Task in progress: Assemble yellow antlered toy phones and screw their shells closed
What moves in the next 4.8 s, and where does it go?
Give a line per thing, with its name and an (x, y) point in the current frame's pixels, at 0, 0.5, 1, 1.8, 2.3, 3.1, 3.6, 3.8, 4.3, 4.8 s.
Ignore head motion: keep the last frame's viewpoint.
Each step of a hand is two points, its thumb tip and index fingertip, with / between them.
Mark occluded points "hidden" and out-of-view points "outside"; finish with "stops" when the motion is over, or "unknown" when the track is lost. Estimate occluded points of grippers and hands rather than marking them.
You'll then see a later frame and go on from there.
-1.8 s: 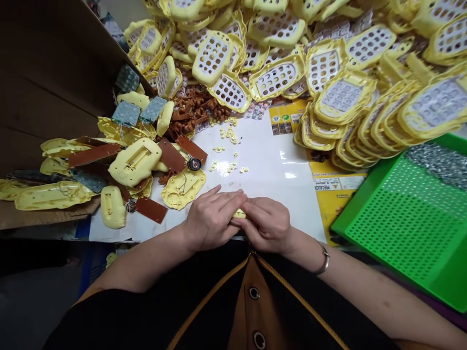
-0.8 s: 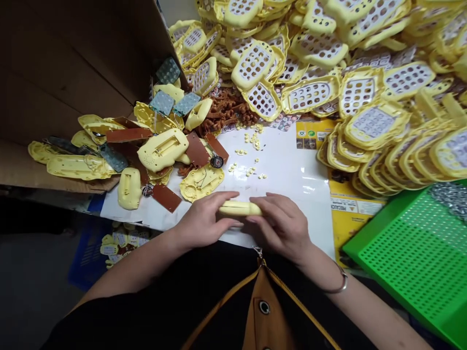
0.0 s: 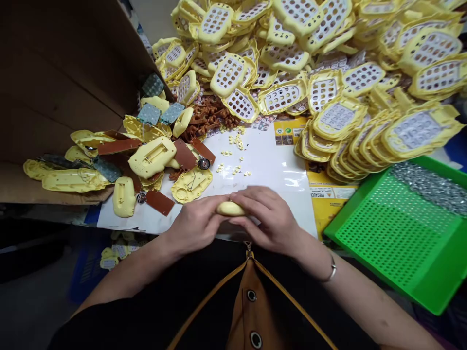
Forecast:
yellow antlered toy phone body: (231, 208) (236, 215) (241, 223) (244, 211) (235, 217) (238, 222) (223, 218) (225, 221) (242, 238) (242, 229)
left hand: (221, 212)/(229, 200) (234, 221)/(236, 209) (240, 225)/(242, 220) (238, 216)/(242, 214) (232, 222)/(237, 187) (237, 226)/(245, 200) (234, 228)/(233, 208) (234, 230)/(239, 215) (247, 243)/(243, 232) (246, 237)/(246, 225)
right hand: (236, 221)/(236, 198) (243, 221)/(243, 216) (247, 229)/(258, 230) (243, 216)/(238, 196) (242, 223)/(237, 213) (237, 231)/(236, 218) (249, 221)/(238, 208) (245, 230)/(241, 220) (247, 244)/(256, 246) (250, 239)/(258, 238)

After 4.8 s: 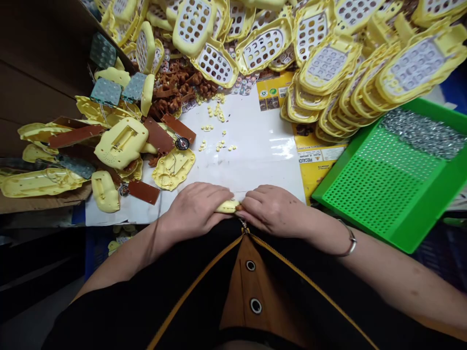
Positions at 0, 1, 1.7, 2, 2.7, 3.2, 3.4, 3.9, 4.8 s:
yellow antlered toy phone body: (228, 206) (217, 182) (233, 201) (234, 198) (222, 184) (222, 211) (228, 226) (226, 230) (210, 182)
left hand: (231, 213)/(232, 202) (224, 193)/(227, 178) (240, 216)/(243, 184) (244, 220)/(245, 184) (224, 192)/(223, 164) (193, 153)/(209, 141) (218, 158)/(241, 158) (217, 168)/(243, 173) (213, 190)/(218, 170)
right hand: (236, 215)/(245, 212) (234, 199)/(237, 166) (230, 207)/(232, 205) (230, 204)/(236, 206) (229, 195)/(233, 166) (225, 188)/(207, 157) unknown

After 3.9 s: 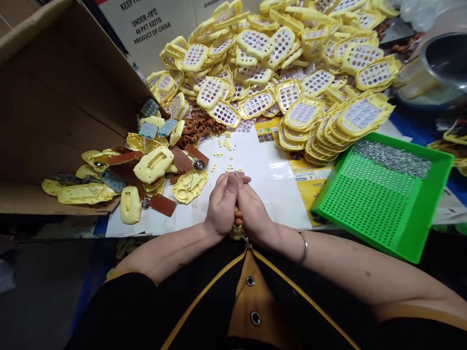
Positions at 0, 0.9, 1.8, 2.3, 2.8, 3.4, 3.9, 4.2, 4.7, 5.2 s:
yellow antlered toy phone body: (238, 226) (223, 193) (220, 176) (233, 188) (239, 196) (236, 196) (236, 199) (236, 199) (229, 191) (230, 186)
left hand: (231, 172)/(250, 181) (226, 199)/(230, 183) (222, 171)/(223, 162) (233, 187)/(233, 176) (232, 186)/(230, 172) (230, 196)/(220, 164) (230, 203)/(218, 165) (232, 201)/(220, 163) (235, 209)/(216, 161) (234, 204)/(221, 151)
right hand: (234, 171)/(221, 182) (250, 177)/(245, 167) (232, 194)/(241, 156) (229, 209)/(229, 172) (240, 209)/(228, 177) (235, 215)/(229, 182) (234, 216)/(230, 183) (234, 217)/(231, 184) (237, 205)/(223, 181) (238, 198)/(229, 174)

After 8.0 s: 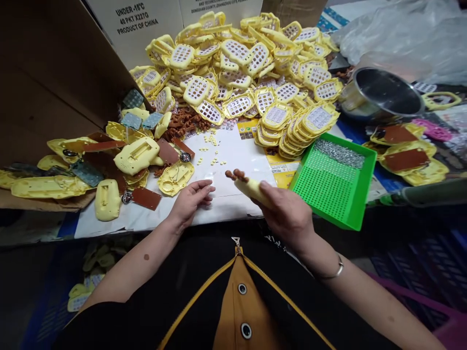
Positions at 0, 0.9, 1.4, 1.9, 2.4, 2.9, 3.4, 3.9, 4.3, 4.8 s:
yellow antlered toy phone body: (255, 193) (240, 198) (215, 207) (224, 205) (229, 196) (227, 193) (222, 194) (227, 198) (229, 204) (225, 200)
left hand: (213, 188)/(211, 183) (212, 192)/(210, 182) (222, 207)/(220, 176) (231, 212)/(234, 184) (240, 210)/(236, 178) (229, 191)/(215, 172) (230, 196)/(222, 183) (237, 210)/(230, 190) (241, 215)/(236, 184) (242, 229)/(223, 170)
right hand: (258, 201)/(251, 182) (244, 205)/(240, 184) (231, 196)/(231, 180) (234, 190)/(234, 193) (240, 178)/(239, 185) (231, 190)/(225, 178) (220, 207)/(220, 179) (224, 228)/(216, 173) (222, 227)/(219, 179) (216, 213)/(228, 203)

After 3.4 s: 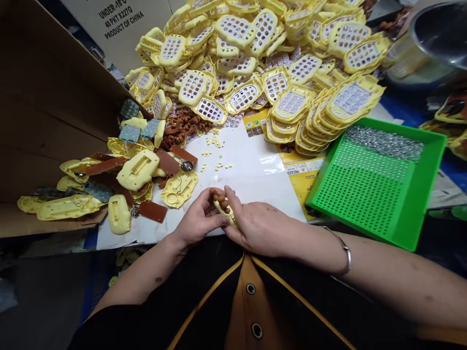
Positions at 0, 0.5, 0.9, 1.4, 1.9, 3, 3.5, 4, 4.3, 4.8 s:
yellow antlered toy phone body: (226, 210) (231, 217) (234, 221) (230, 218) (220, 208) (222, 213) (223, 219) (213, 218) (208, 217) (220, 198)
left hand: (233, 218)/(225, 198) (242, 234)/(234, 206) (248, 238)/(242, 196) (246, 263)/(226, 182) (242, 239)/(214, 175) (223, 213)/(205, 176) (228, 223)/(212, 177) (215, 229)/(208, 174) (215, 227)/(206, 171) (226, 209)/(222, 164)
right hand: (224, 225)/(224, 190) (229, 249)/(217, 188) (229, 247)/(222, 192) (220, 234)/(235, 216) (213, 218)/(228, 215) (224, 216)/(210, 199) (229, 223)/(216, 199) (217, 232)/(202, 204) (215, 233)/(201, 203) (224, 220)/(214, 189)

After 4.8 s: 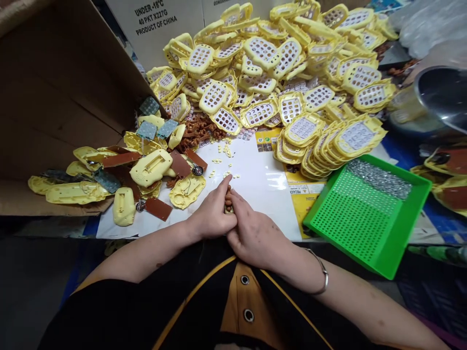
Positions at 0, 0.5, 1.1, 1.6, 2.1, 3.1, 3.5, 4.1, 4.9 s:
yellow antlered toy phone body: (229, 205) (234, 203) (238, 204) (241, 205) (233, 198) (236, 203) (250, 197) (282, 173) (185, 185)
yellow front shell with white keypad: hidden hidden hidden hidden hidden (230, 215) (228, 205) (249, 191) (242, 190)
left hand: (235, 217)/(235, 173) (235, 210)/(227, 165) (235, 211)/(230, 167) (239, 222)/(242, 163) (244, 211)/(236, 172) (228, 209)/(228, 179) (217, 204)/(225, 176) (229, 184)/(224, 151) (172, 173)/(189, 164)
right hand: (231, 226)/(224, 196) (232, 220)/(228, 192) (232, 218)/(231, 191) (234, 228)/(239, 202) (238, 218)/(231, 184) (236, 209)/(228, 186) (252, 182)/(242, 178) (300, 155)/(273, 155) (236, 206)/(245, 179)

